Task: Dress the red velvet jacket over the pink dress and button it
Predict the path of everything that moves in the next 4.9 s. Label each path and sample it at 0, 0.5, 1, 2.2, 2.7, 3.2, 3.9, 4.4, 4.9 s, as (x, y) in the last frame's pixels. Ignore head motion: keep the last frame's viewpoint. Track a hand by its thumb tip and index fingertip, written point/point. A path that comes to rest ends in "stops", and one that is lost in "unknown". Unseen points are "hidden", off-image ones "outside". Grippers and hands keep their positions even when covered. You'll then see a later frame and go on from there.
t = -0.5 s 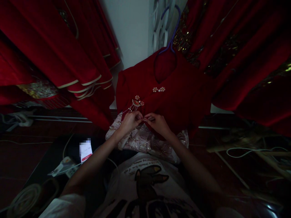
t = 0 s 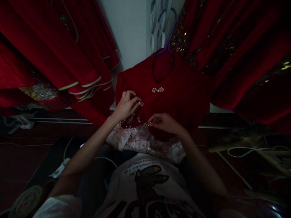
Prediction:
red velvet jacket: (161, 97) (161, 97) (166, 97) (161, 75) (159, 72) (160, 86) (115, 116) stops
pink brocade dress: (145, 142) (145, 142) (145, 142) (145, 142) (145, 142) (151, 121) (151, 122) (150, 124) (150, 128)
left hand: (140, 104)/(140, 100) (140, 102)/(140, 103) (160, 93)/(159, 91) (122, 70)/(121, 61) (122, 69)/(123, 69) unknown
right hand: (150, 124)/(148, 123) (151, 124)/(149, 122) (162, 129)/(158, 127) (176, 91)/(194, 81) (196, 75)/(199, 74) (208, 67)/(202, 83) (200, 78)/(198, 77) (205, 89)/(203, 89) (194, 98)/(191, 99)

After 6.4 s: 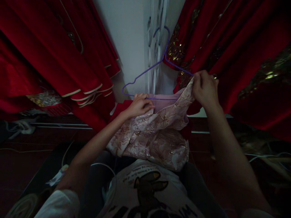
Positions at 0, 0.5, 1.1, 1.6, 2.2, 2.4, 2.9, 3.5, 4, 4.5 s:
red velvet jacket: (120, 111) (120, 111) (120, 111) (120, 111) (112, 109) (106, 98) (128, 95) (127, 86) (128, 82) (135, 77)
left hand: (154, 107)/(152, 106) (110, 88)/(111, 94) (114, 79)/(115, 84) (115, 83)/(119, 88) (116, 86)/(115, 90) (105, 60)/(103, 68) (150, 93)/(147, 97) (120, 64)/(126, 68) (117, 69)/(125, 72) (119, 70)/(125, 74)
right hand: (197, 76)/(193, 76) (197, 75)/(196, 74) (193, 76)/(192, 77) (189, 79)/(188, 79) (188, 79)/(189, 78) (190, 78)/(192, 76) (192, 80)/(193, 79) (166, 90)/(163, 89) (158, 88)/(155, 84) unknown

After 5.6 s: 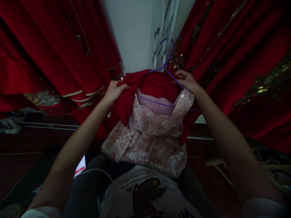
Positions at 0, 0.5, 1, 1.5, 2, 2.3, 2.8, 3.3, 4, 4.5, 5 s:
red velvet jacket: (150, 85) (159, 87) (163, 88) (161, 104) (161, 104) (162, 104) (162, 103) (164, 104) stops
left hand: (128, 86)/(127, 88) (128, 87)/(126, 89) (130, 90)/(128, 89) (149, 107)/(152, 103) (151, 107)/(151, 104) (155, 108)/(155, 106) (158, 107)/(155, 106) (158, 105)/(155, 104) (159, 106)/(157, 107) (153, 107)/(156, 107) (139, 115)/(137, 112)
right hand: (172, 81)/(174, 78) (211, 87)/(208, 82) (233, 99)/(229, 96) (156, 112)/(156, 108) (156, 110)/(160, 103) (161, 105)/(161, 103) (161, 104)/(163, 101) (160, 104)/(163, 101) (160, 105)/(163, 101) (162, 120)/(165, 102) (170, 119)/(173, 108)

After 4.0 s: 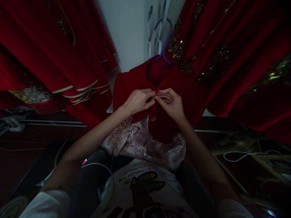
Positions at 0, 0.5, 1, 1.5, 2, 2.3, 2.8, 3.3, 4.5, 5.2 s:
left hand: (155, 99)/(153, 100) (149, 101)/(152, 101) (135, 109)/(133, 106) (135, 106)/(133, 104) (136, 103)/(136, 102) (137, 105)/(135, 102) (136, 106)/(136, 102) (135, 106)/(133, 101) (131, 118)/(122, 101) (132, 123)/(132, 110)
right hand: (156, 98)/(159, 94) (158, 115)/(161, 95) (165, 113)/(168, 101) (144, 111)/(141, 107) (138, 107)/(138, 102) (139, 104)/(138, 100) (139, 103)/(136, 101) (138, 105)/(137, 103) (143, 125)/(144, 120) (159, 124)/(161, 118)

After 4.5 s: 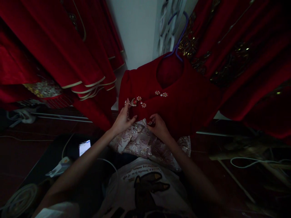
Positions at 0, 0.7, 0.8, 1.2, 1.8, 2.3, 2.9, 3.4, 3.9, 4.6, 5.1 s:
left hand: (137, 116)/(129, 98) (138, 122)/(139, 108) (143, 127)/(144, 112) (143, 126)/(144, 123) (145, 125)/(147, 124) (147, 128)/(148, 124) (143, 128)/(147, 125) (142, 124)/(146, 122) (145, 128)/(148, 125) (146, 127)/(147, 125) (146, 127)/(146, 126)
right hand: (149, 125)/(150, 119) (167, 124)/(169, 118) (168, 123)/(171, 117) (159, 127)/(161, 122) (152, 127)/(152, 124) (150, 125)/(148, 124) (149, 127)/(147, 126) (162, 121)/(162, 120) (152, 129)/(153, 125) (149, 128)/(150, 127) (148, 129)/(151, 127)

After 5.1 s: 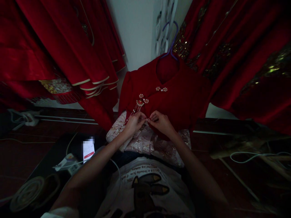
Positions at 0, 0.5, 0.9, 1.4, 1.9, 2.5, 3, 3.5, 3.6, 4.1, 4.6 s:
red velvet jacket: (165, 97) (164, 98) (165, 97) (166, 99) (166, 99) (165, 95) (163, 73) (143, 96) (122, 111) stops
pink brocade dress: (148, 142) (148, 142) (148, 142) (148, 142) (148, 142) (148, 142) (148, 142) (155, 122) (155, 123) (154, 124) (153, 131)
left hand: (146, 119)/(146, 119) (144, 102)/(145, 98) (148, 100)/(147, 101) (165, 90)/(164, 87) (167, 91)/(167, 90) (150, 86)/(155, 73) (120, 70)/(120, 63) (129, 87)/(129, 85) (130, 81)/(132, 82) (132, 74)/(134, 74) (133, 103)/(133, 103)
right hand: (148, 121)/(151, 119) (154, 125)/(157, 123) (156, 125)/(158, 123) (163, 130)/(163, 128) (165, 125)/(165, 123) (159, 89)/(158, 80) (194, 83)/(204, 74) (207, 73)/(206, 84) (202, 80)/(204, 79) (205, 78)/(202, 76) (197, 106)/(199, 108)

